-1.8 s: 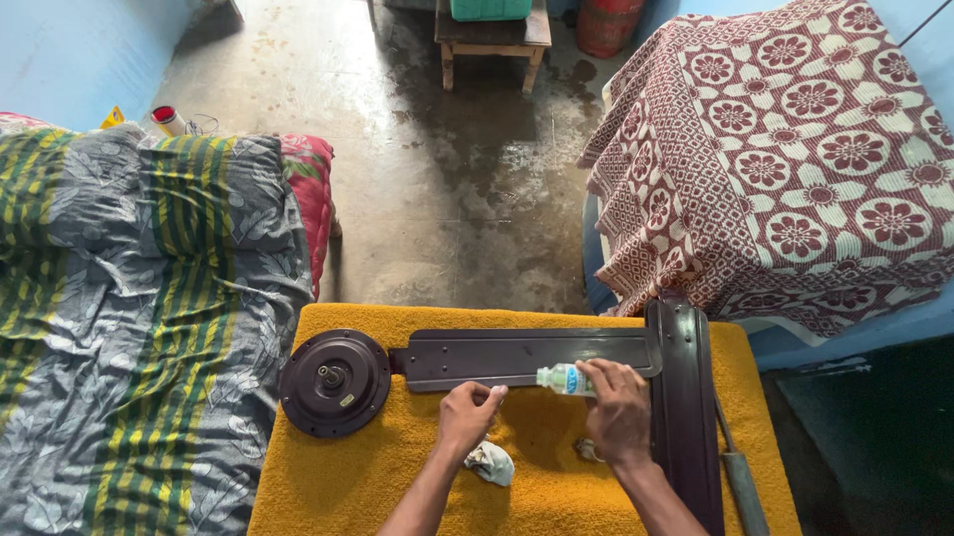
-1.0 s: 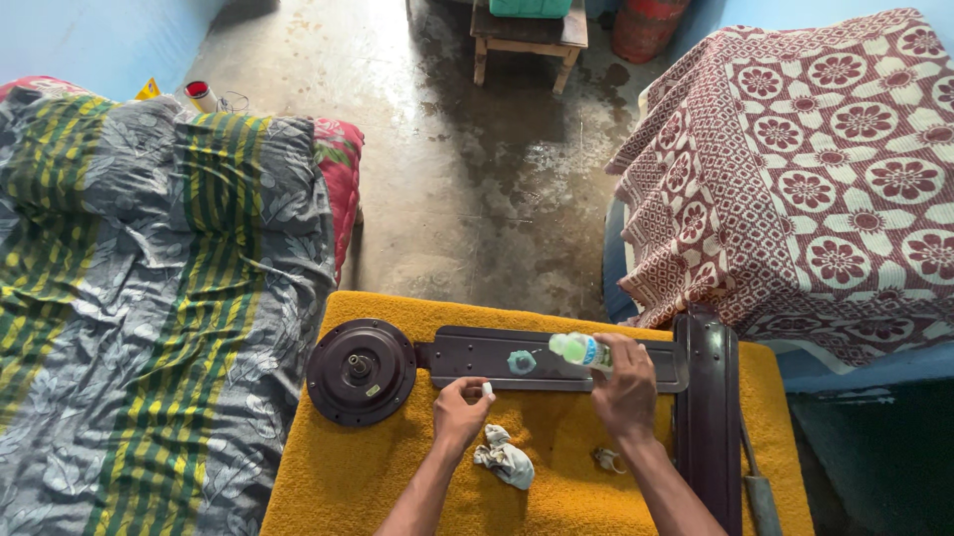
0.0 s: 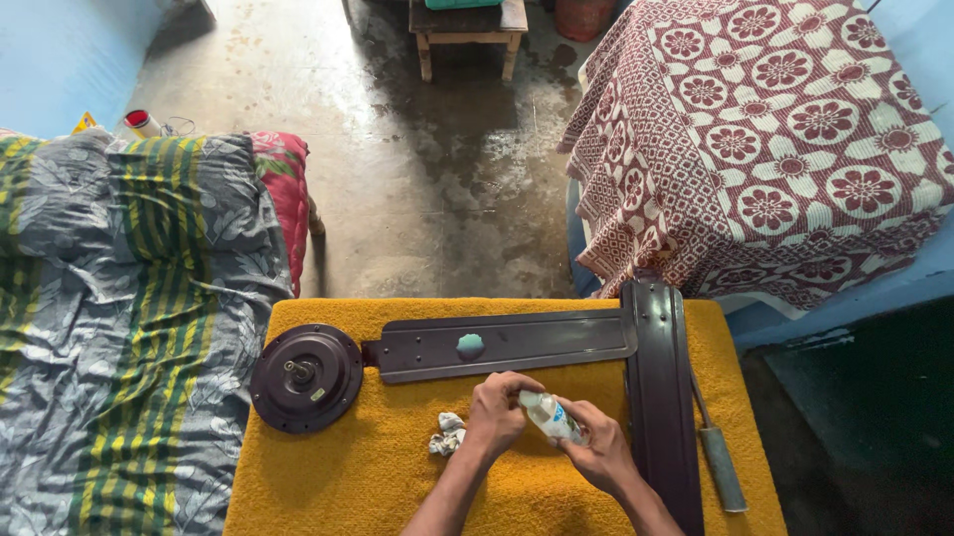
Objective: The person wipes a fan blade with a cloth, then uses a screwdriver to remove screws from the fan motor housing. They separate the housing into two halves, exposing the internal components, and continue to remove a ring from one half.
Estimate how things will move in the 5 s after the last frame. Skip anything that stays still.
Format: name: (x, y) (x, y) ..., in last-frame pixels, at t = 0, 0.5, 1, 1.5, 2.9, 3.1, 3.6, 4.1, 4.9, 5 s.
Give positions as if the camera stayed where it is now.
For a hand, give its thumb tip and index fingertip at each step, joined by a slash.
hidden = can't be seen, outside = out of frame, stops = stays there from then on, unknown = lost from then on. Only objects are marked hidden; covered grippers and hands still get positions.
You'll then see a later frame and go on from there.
small plastic bottle of green liquid: (556, 420) (551, 422) (543, 426) (541, 429) (550, 440) stops
white bottle cap: (528, 398) (522, 393) (520, 390) (522, 386) (515, 421) stops
stained white cloth: (449, 435) (449, 435) (449, 435) (449, 435) (440, 404) (465, 332) (517, 316) (422, 316) (455, 339) (517, 331)
left hand: (522, 402)/(537, 389) (531, 401)/(526, 378) (516, 392)/(522, 376) (519, 389)/(524, 377) (417, 379)/(394, 336) (412, 375)/(394, 337) (413, 372)/(379, 332) stops
right hand: (551, 439)/(553, 397) (544, 442)/(547, 399) (538, 443)/(539, 398) (538, 442)/(536, 400) (458, 424)/(452, 400) (479, 350)/(481, 334) (537, 327)/(538, 309) (445, 329)/(430, 317) (479, 350)/(459, 341) (541, 344)/(521, 339)

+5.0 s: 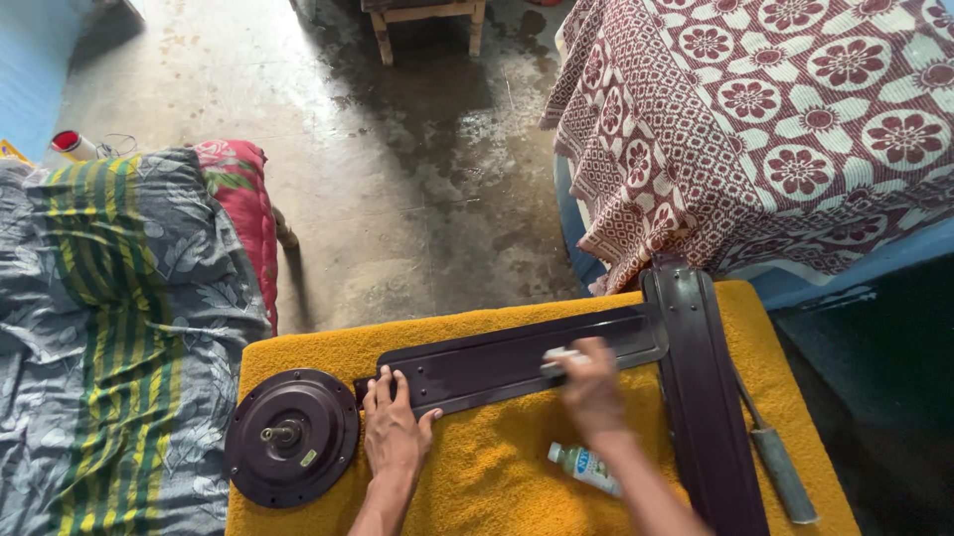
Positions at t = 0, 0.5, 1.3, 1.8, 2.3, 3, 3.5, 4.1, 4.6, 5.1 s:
stained white cloth: (558, 362) (463, 396) (566, 341) (565, 320) (448, 386) (414, 418) (439, 355) (447, 347) (448, 368) (526, 332)
left hand: (437, 413)/(395, 372) (440, 416)/(398, 372) (438, 413)/(396, 371) (438, 409)/(397, 367) (432, 417)/(389, 368) (402, 430)/(381, 366) (396, 424)/(401, 392) (401, 421)/(402, 410) (404, 425)/(394, 371) (410, 432)/(397, 378)
right hand: (580, 366)/(554, 361) (481, 395)/(463, 391) (580, 348)/(563, 336) (583, 331)/(566, 314) (474, 387)/(452, 372) (444, 419)/(423, 411) (465, 361)/(448, 346) (476, 351)/(459, 334) (467, 387)/(451, 365) (554, 341)/(527, 324)

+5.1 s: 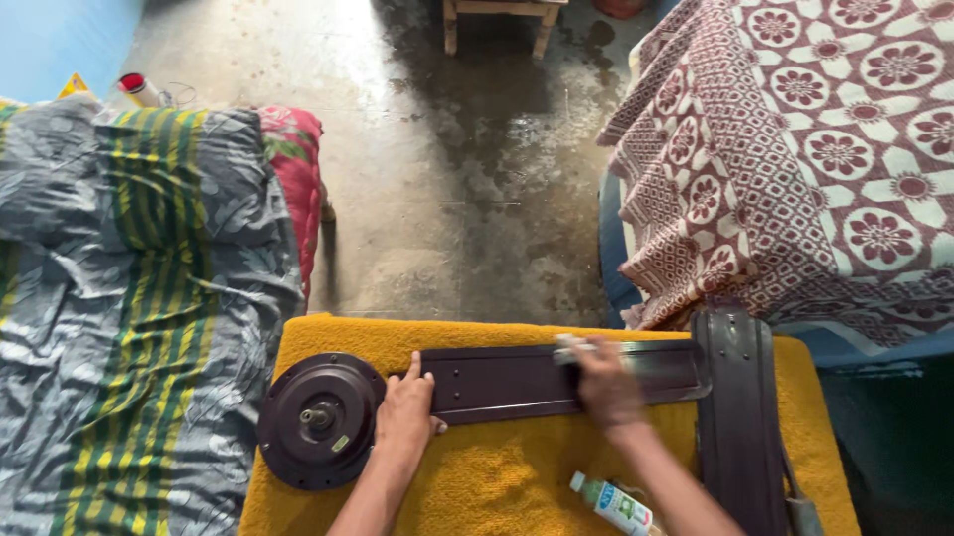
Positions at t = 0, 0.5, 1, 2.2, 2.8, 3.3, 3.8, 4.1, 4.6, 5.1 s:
stained white cloth: (569, 350) (484, 392) (674, 379) (587, 397) (439, 406) (505, 486) (505, 486) (497, 479) (574, 425) (562, 388)
dark maroon fan blade: (558, 378) (561, 377) (557, 377) (558, 391) (562, 389) (570, 389) (574, 381) (580, 366) (559, 413) (558, 412)
left hand: (437, 432)/(430, 375) (449, 426)/(429, 381) (445, 430)/(428, 386) (449, 441)/(430, 380) (431, 426)/(418, 369) (444, 439)/(440, 346) (456, 418)/(487, 377) (463, 396)/(484, 374) (464, 421)/(469, 407) (474, 426)/(464, 416)
right hand: (596, 364)/(570, 341) (493, 395)/(489, 394) (673, 386)/(678, 381) (591, 404)/(592, 399) (445, 414)/(433, 397) (529, 466)/(530, 433) (494, 523)/(498, 457) (503, 490)/(493, 470) (570, 427)/(573, 416) (589, 388)/(571, 378)

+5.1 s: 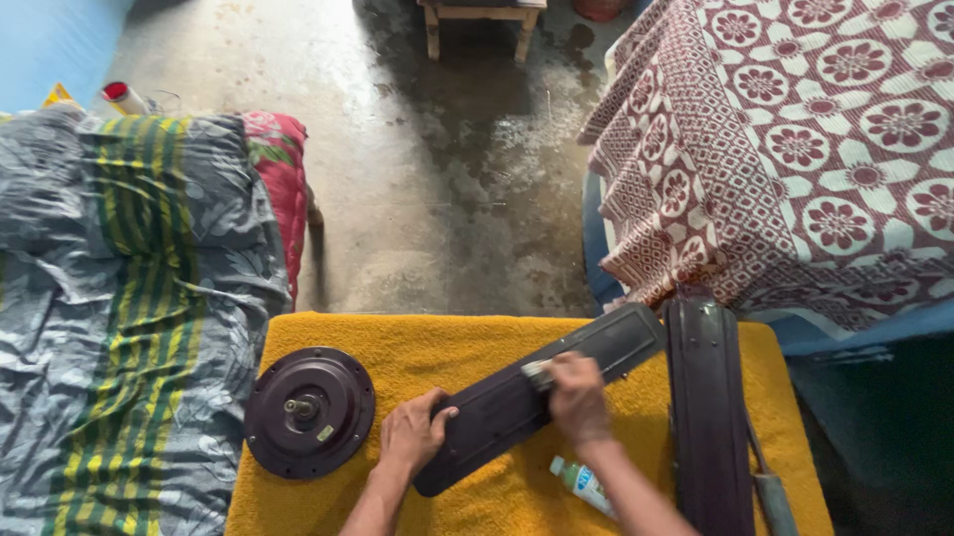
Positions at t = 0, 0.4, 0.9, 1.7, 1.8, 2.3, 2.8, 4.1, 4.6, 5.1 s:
stained white cloth: (538, 374) (460, 394) (569, 387) (554, 461) stops
dark maroon fan blade: (534, 396) (539, 393) (540, 395) (600, 388) (611, 399) (747, 441) (729, 418) (721, 435) stops
round fan motor housing: (309, 412) (309, 412) (309, 412) (309, 412) (309, 412) (309, 412) (309, 412) (309, 412) (328, 417) (360, 406)
left hand: (455, 410)/(446, 402) (457, 407)/(451, 397) (458, 408)/(447, 400) (495, 392)/(482, 390) (524, 389)/(516, 385) (688, 379)/(696, 335) (702, 434)/(677, 412) (420, 433)/(416, 445) (279, 429)/(254, 419) (320, 431)/(308, 399)
right hand: (563, 373)/(546, 365) (476, 392)/(474, 389) (561, 388)/(575, 392) (603, 424)/(611, 355) (627, 446)/(629, 391) (715, 469)/(769, 400) (700, 426)/(770, 405) (460, 443)/(465, 430) (380, 408)/(389, 393) (410, 406)/(414, 376)

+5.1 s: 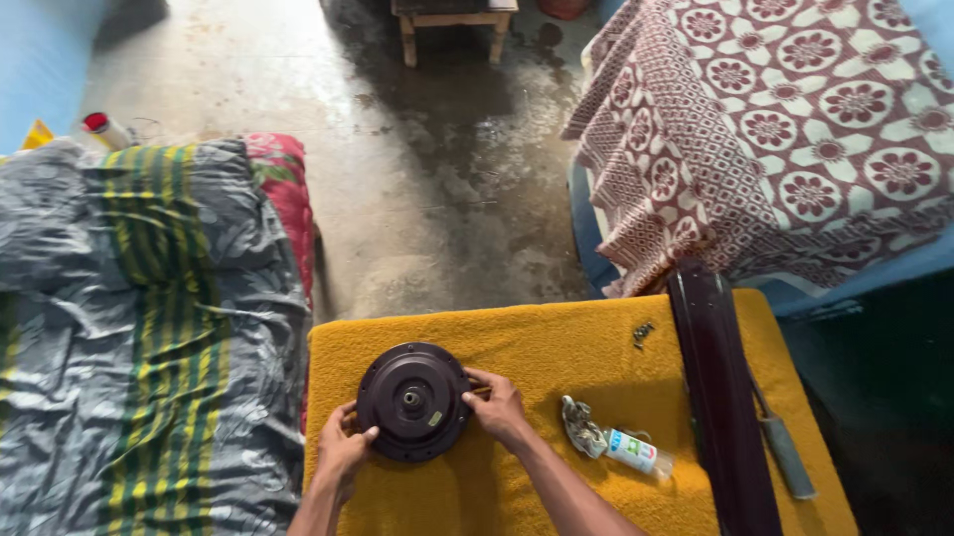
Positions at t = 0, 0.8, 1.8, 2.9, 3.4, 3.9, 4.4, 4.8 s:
round fan motor housing: (414, 400) (491, 385) (509, 382) (509, 382) (492, 390) stops
green-handled screwdriver: hidden hidden (705, 411) (591, 404) (555, 396) (561, 406) (567, 387) (567, 379)
left hand: (376, 428)/(359, 401) (448, 405)/(426, 388) (716, 435)/(696, 419) (552, 414)/(542, 415) (504, 412)/(437, 364) (486, 414)/(455, 339) (522, 419)/(478, 334) (527, 405)/(485, 331)
right hand: (464, 395)/(462, 368) (546, 384)/(544, 367) (741, 443)/(793, 403) (601, 420)/(594, 399) (559, 408)/(558, 386) (569, 424)/(566, 400) (572, 400)/(574, 385) (566, 385)/(569, 372)

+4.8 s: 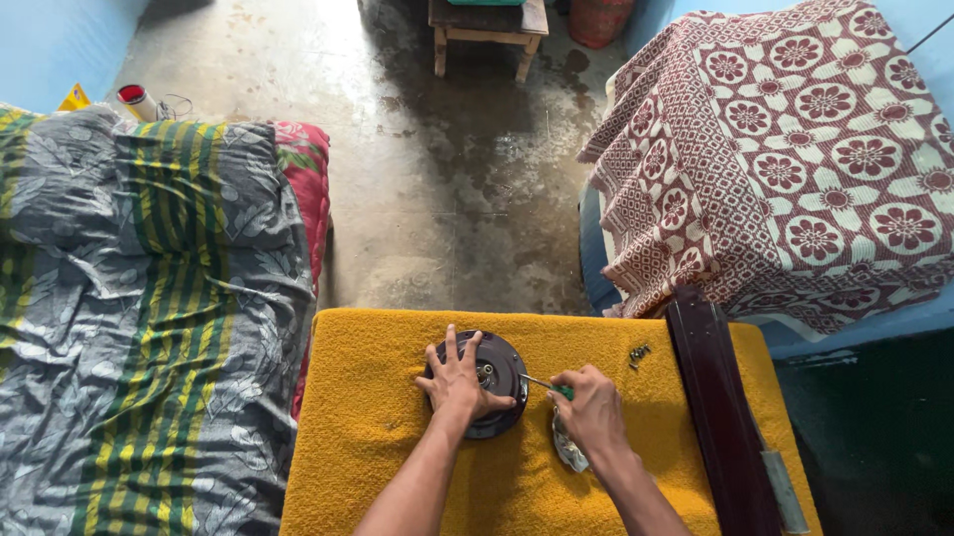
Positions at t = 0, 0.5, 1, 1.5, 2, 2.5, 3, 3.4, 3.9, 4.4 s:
round fan motor housing: (479, 384) (477, 384) (477, 383) (478, 383) (481, 386) (474, 399) (467, 406) stops
green-handled screwdriver: (553, 387) (546, 361) (543, 357) (545, 356) (551, 352) (545, 374) (540, 386) (538, 383) (532, 382) (524, 389)
left hand: (511, 410)/(476, 333) (504, 415)/(481, 334) (506, 416)/(481, 334) (508, 414)/(481, 334) (513, 412)/(482, 335) (498, 431)/(477, 348) (492, 440)/(474, 353) stops
right hand: (551, 393)/(555, 381) (546, 367)/(549, 356) (543, 365)/(547, 352) (545, 362)/(548, 349) (548, 357)/(551, 344) (542, 377)/(547, 365) (537, 389)/(544, 376) (537, 389)/(541, 378) (532, 378)/(552, 382) (526, 385)/(543, 391)

